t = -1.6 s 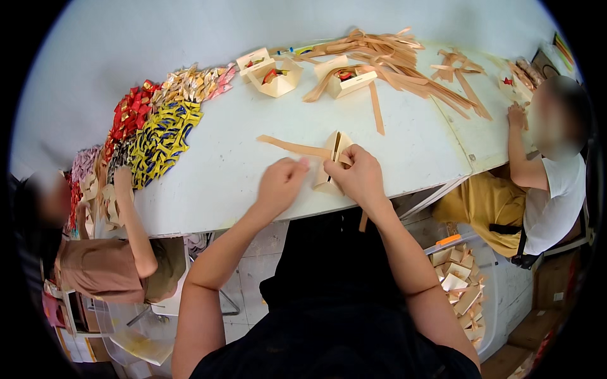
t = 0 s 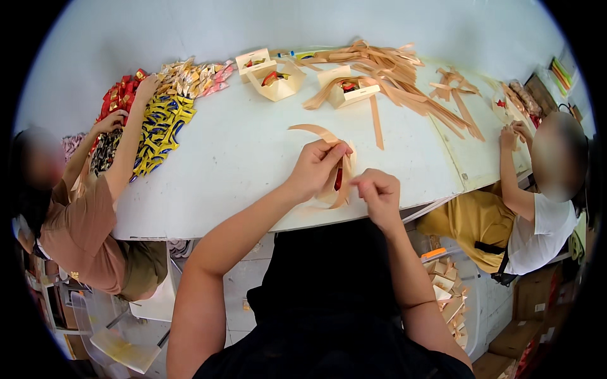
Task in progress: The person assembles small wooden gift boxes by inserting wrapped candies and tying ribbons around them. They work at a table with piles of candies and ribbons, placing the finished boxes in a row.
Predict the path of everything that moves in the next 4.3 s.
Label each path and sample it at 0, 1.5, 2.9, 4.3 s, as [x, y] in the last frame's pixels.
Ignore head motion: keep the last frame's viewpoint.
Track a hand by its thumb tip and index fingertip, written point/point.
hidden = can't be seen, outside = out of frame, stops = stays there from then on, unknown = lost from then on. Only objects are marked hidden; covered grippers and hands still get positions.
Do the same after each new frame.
cream gift box: [337, 178] [338, 155] [324, 165] [330, 173]
tan satin ribbon: [341, 156] [340, 141] [327, 150] [341, 147]
left hand: [342, 146]/[350, 154] [302, 131]/[305, 148] [329, 136]/[334, 134] [335, 142]/[331, 135]
right hand: [350, 181]/[351, 179] [388, 136]/[376, 141] [338, 150]/[344, 153] [342, 155]/[339, 151]

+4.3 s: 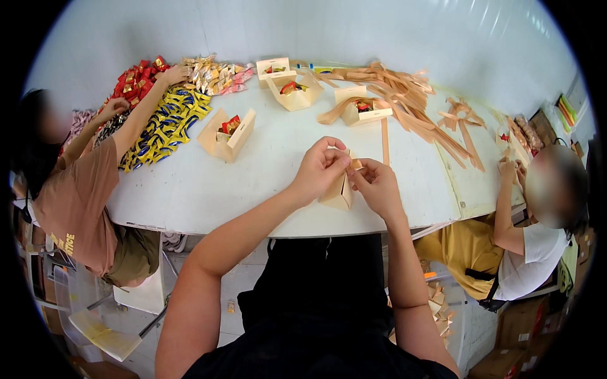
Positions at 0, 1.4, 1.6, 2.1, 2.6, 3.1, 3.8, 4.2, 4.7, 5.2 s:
cream gift box: [338, 188] [358, 198] [405, 260] hidden hidden hidden hidden hidden hidden hidden
tan satin ribbon: [352, 165] [361, 188] [425, 253] hidden hidden hidden hidden hidden hidden hidden
cream gift box: [295, 91] [295, 91] [295, 91] [295, 91] [308, 91] [301, 124] [331, 169] [327, 172] [330, 173] [334, 169]
left hand: [347, 159]/[344, 151] [344, 170]/[348, 175] [351, 185]/[354, 189] [335, 151]/[337, 164] [315, 130]/[319, 142] [285, 125]/[275, 124] [321, 154]/[326, 152] [321, 157]/[329, 155] [335, 173]/[333, 162] [332, 166]/[331, 154]
right hand: [351, 172]/[349, 168] [381, 196]/[383, 200] [432, 265]/[435, 266] [447, 255]/[447, 235] [326, 72]/[333, 74] [324, 111]/[330, 109] [341, 175]/[340, 169] [336, 167]/[337, 161] [336, 165]/[340, 160] [386, 168]/[388, 160]

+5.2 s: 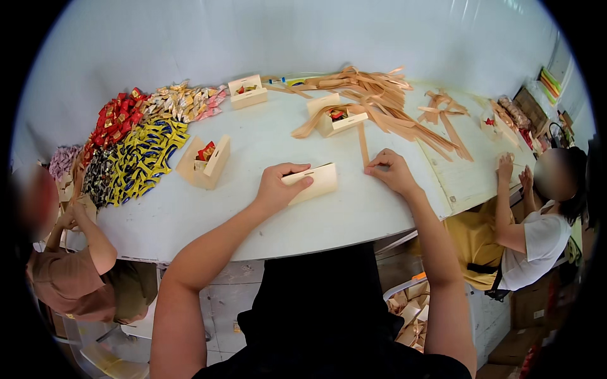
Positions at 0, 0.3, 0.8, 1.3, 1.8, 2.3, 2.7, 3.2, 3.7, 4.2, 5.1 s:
cream gift box: [313, 183] [314, 184] [317, 185] [316, 187] [314, 188] [316, 192] [319, 190] [319, 188] [322, 183] [321, 181] [327, 182]
tan satin ribbon: [364, 146] [411, 139] [423, 201] [368, 267] [369, 264] [369, 253] [370, 260] [300, 169] [301, 167] [318, 149] [328, 151]
left hand: [310, 180]/[308, 169] [311, 182]/[309, 172] [315, 184]/[311, 174] [314, 189]/[312, 171] [313, 188]/[311, 171] [310, 182]/[312, 180] [319, 174]/[315, 178] [259, 144]/[265, 148] [313, 172]/[304, 184] [314, 141]/[320, 147] [330, 156]/[337, 164]
right hand: [367, 173]/[369, 165] [416, 139]/[411, 142] [472, 139]/[459, 131] [326, 183]/[323, 192] [320, 181]/[323, 194] [322, 179]/[321, 187] [324, 176]/[326, 187] [322, 184]/[334, 193] [320, 177]/[333, 188] [316, 176]/[327, 184] [363, 129]/[367, 134]

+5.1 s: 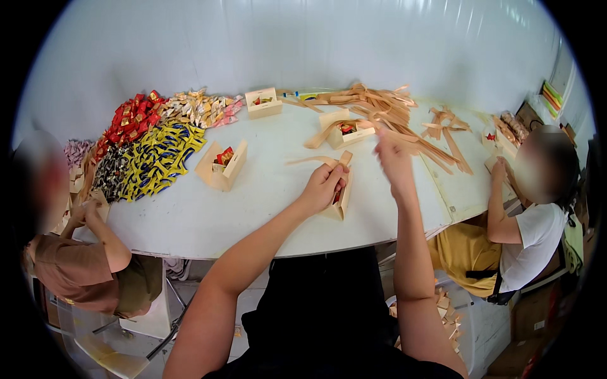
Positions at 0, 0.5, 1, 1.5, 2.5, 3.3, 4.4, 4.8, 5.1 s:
tan satin ribbon: [340, 161] [342, 171] [335, 165] [348, 187] [348, 175] [347, 173] [352, 177] [344, 177] [347, 180]
left hand: [341, 166]/[348, 174] [342, 164]/[350, 172] [345, 172]/[347, 173] [348, 175]/[350, 171] [315, 162]/[307, 163] [337, 179]/[336, 176] [349, 180]/[354, 174] [343, 177]/[339, 170] [339, 171]/[341, 169]
right hand: [373, 142]/[376, 147] [350, 194]/[349, 189] [344, 179]/[348, 179] [352, 173]/[346, 175] [390, 178]/[382, 179] [354, 174]/[356, 173] [352, 182]/[362, 195] [346, 179]/[352, 186] [351, 183]/[352, 186]

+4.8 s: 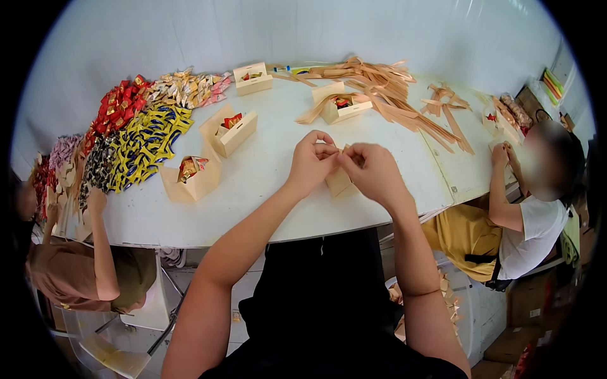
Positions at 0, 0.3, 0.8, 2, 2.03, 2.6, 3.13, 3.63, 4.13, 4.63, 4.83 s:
cream gift box: [230, 130] [230, 130] [230, 130] [230, 130] [230, 130] [228, 126] [276, 102] stops
cream gift box: [192, 176] [192, 176] [192, 176] [192, 176] [192, 176] [195, 169] [220, 157] [285, 161] [345, 179] [336, 182] [335, 181]
left hand: [340, 153]/[335, 146] [336, 147]/[338, 144] [338, 148]/[339, 142] [243, 194]/[231, 182] [221, 198]/[206, 186] [166, 174]/[177, 179] [187, 160]/[200, 162] [248, 142]/[260, 146] [335, 168]/[341, 161] [334, 171]/[343, 164] [343, 186]/[346, 166]
right hand: [343, 155]/[350, 162] [349, 160]/[350, 162] [342, 158]/[342, 158] [464, 272]/[470, 271] [460, 268]/[466, 266] [246, 141]/[233, 128] [279, 121]/[267, 105] [309, 178]/[303, 163] [345, 192]/[348, 189] [344, 177]/[347, 169] [345, 178]/[346, 171]

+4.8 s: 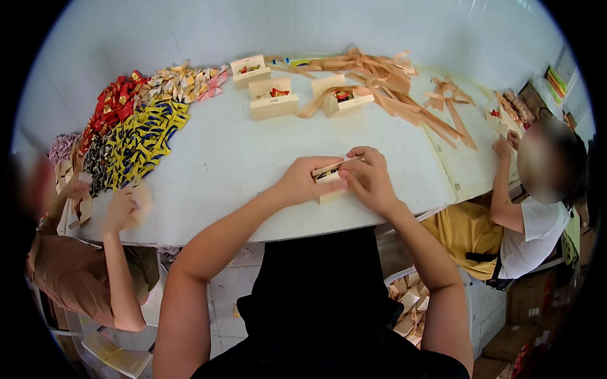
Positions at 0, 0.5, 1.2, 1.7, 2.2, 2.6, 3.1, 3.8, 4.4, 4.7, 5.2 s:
cream gift box: [333, 180] [339, 181] [344, 183] [341, 183] [345, 182] [346, 183] [346, 183] [345, 183] stops
tan satin ribbon: hidden hidden hidden hidden [397, 108] [429, 105] [407, 182] [408, 195] stops
left hand: [341, 184]/[345, 162] [344, 188]/[348, 165] [344, 181]/[347, 166] [339, 185]/[342, 168] [340, 185]/[345, 165] [343, 188]/[343, 167] [345, 186]/[344, 166] [345, 185]/[345, 166] [338, 171]/[341, 172] [334, 172]/[341, 173] [339, 168]/[340, 170]
right hand: [344, 175]/[344, 168] [350, 183]/[346, 173] [352, 180]/[351, 172] [352, 167]/[355, 162] [386, 110]/[391, 113] [447, 89]/[437, 89] [427, 141]/[421, 135] [354, 178]/[352, 188] [352, 175]/[350, 183] [351, 176]/[347, 182] [346, 171]/[345, 181]

